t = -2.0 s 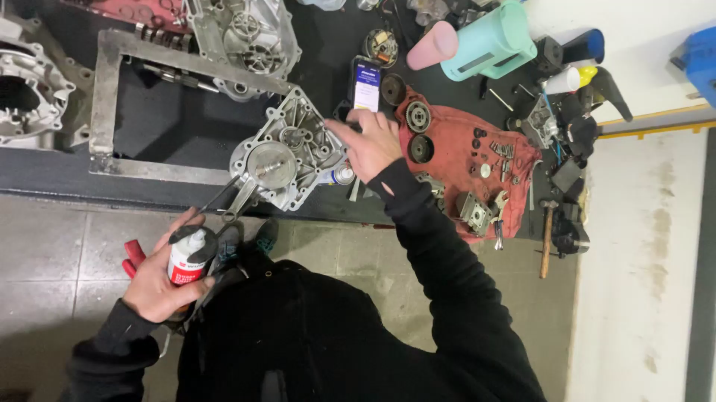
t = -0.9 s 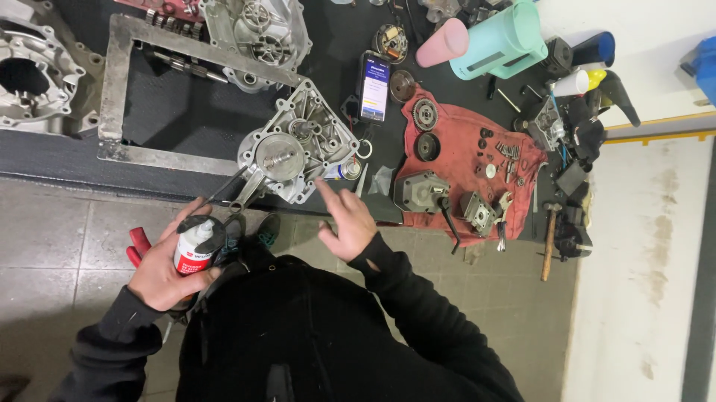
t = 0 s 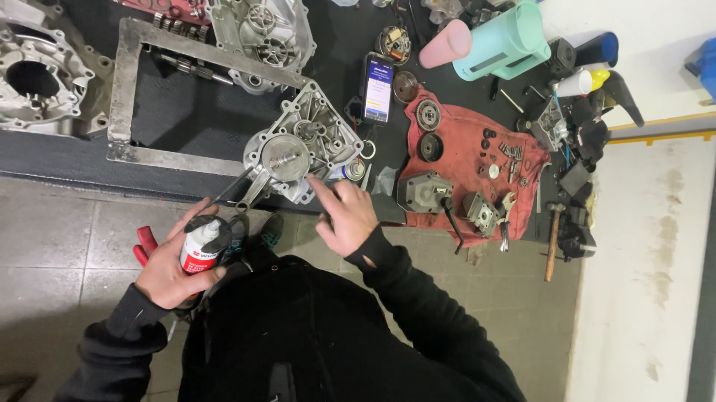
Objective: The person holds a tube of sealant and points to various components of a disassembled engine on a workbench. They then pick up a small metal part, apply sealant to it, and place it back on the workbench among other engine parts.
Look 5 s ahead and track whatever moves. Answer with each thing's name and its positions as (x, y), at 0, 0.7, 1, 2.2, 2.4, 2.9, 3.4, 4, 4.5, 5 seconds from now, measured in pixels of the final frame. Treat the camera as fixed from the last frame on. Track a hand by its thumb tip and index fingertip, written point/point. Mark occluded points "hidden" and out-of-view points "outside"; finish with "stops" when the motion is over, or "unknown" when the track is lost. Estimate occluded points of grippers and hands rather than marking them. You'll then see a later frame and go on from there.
right hand: (323, 219)/(312, 176) (320, 233)/(304, 195) (320, 235)/(304, 201) (374, 119)/(352, 108) (373, 116)/(346, 108) (365, 114)/(340, 106) (364, 127)/(347, 111) (346, 135)/(335, 110) (358, 148)/(348, 125) (318, 210)/(300, 189)

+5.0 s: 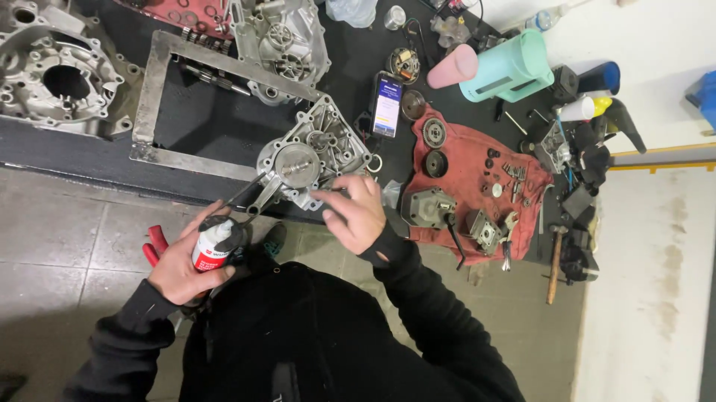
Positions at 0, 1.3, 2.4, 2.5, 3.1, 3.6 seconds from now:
left hand: (229, 273)/(228, 218) (227, 275)/(227, 218) (226, 278)/(225, 220) (225, 278)/(224, 220) (228, 276)/(225, 224) (230, 282)/(231, 234)
right hand: (329, 218)/(312, 197) (328, 204)/(314, 188) (341, 176)/(316, 153) (342, 177)/(318, 156) (324, 221)/(303, 204) (270, 241)/(233, 229)

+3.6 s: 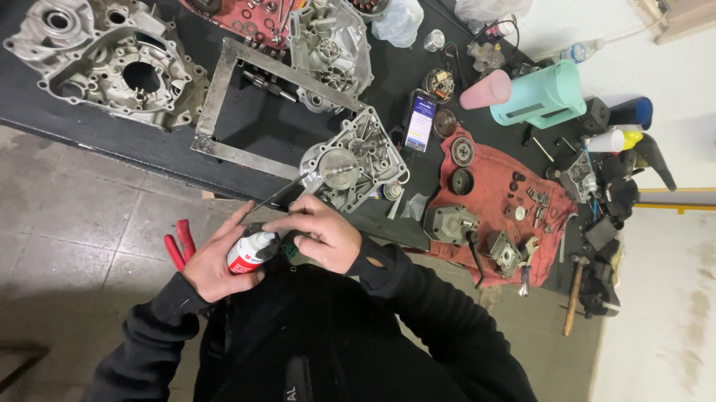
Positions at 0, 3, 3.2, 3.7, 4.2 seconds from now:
red and white sealant tube in caulking gun: (248, 254) (275, 324) (279, 325) (294, 330) (295, 331)
left hand: (258, 278)/(263, 232) (272, 306)/(286, 305) (287, 324)/(291, 303) (308, 353)/(309, 308) (310, 355)/(308, 308)
right hand: (302, 242)/(270, 227) (416, 130)/(407, 131) (418, 125)/(409, 126) (375, 151)/(360, 162) (380, 143)/(368, 151)

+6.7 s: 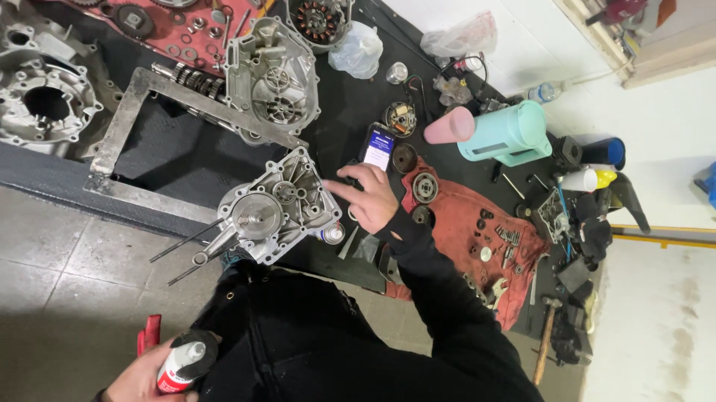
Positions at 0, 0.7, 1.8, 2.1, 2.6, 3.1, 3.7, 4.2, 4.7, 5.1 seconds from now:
right hand: (358, 204)/(328, 184) (347, 182)/(316, 168) (350, 185)/(322, 166) (348, 186)/(319, 171) (352, 204)/(325, 193) (356, 202)/(331, 192) (353, 183)/(327, 167) (347, 188)/(323, 179) (346, 179)/(316, 161) (345, 178)/(313, 159)

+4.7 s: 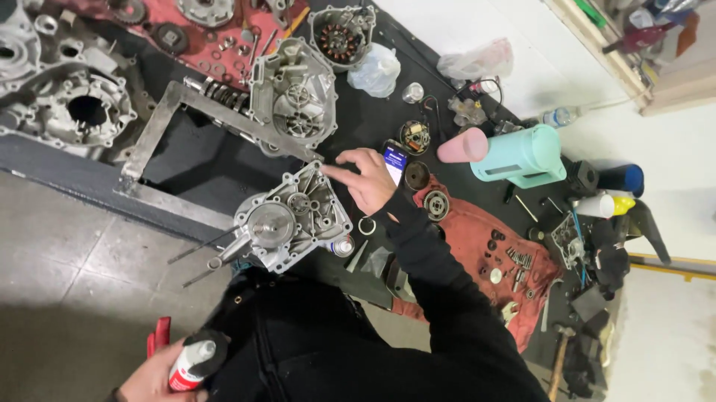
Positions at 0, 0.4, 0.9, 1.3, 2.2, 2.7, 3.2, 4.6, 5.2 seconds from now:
red and white sealant tube in caulking gun: (194, 364) (194, 368) (197, 366) (199, 359) (202, 364) (205, 360) (206, 359) (207, 363) (212, 354)
left hand: (201, 396)/(218, 339) (199, 394)/(215, 341) (201, 394)/(221, 338) (209, 398)/(226, 343) (204, 392)/(223, 337) (207, 390)/(227, 335) (207, 389)/(224, 342) (212, 392)/(225, 341) (222, 392)/(233, 343)
right hand: (356, 183)/(326, 164) (355, 182)/(324, 162) (349, 175)/(317, 166) (348, 173)/(317, 163) (342, 174)/(304, 170) (344, 171)/(310, 167) (351, 173)/(314, 159) (324, 193)/(293, 181) (326, 191)/(284, 194)

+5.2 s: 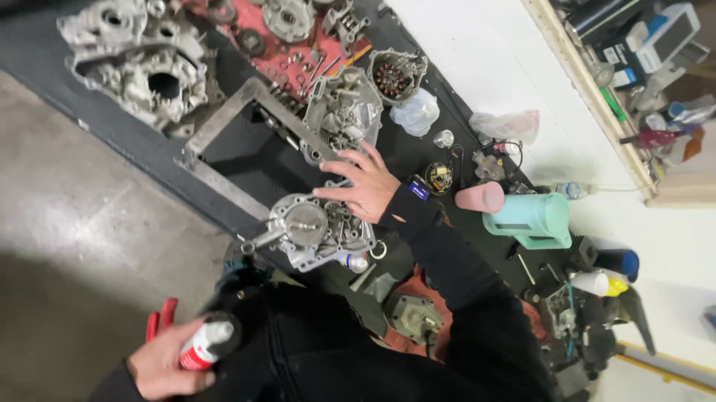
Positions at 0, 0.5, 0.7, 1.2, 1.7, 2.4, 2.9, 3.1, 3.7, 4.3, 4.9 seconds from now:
red and white sealant tube in caulking gun: (207, 344) (207, 352) (203, 355) (209, 355) (207, 354) (199, 360) (200, 359) (201, 358) (207, 357) (202, 357) (212, 348)
right hand: (352, 204)/(315, 197) (337, 198)/(303, 206) (343, 195)/(310, 202) (347, 195)/(318, 199) (338, 204)/(310, 205) (339, 203)/(308, 210) (342, 203)/(316, 209) (343, 204)/(316, 210) (340, 205)/(311, 205) (380, 192)/(368, 175) (357, 266)/(337, 233)

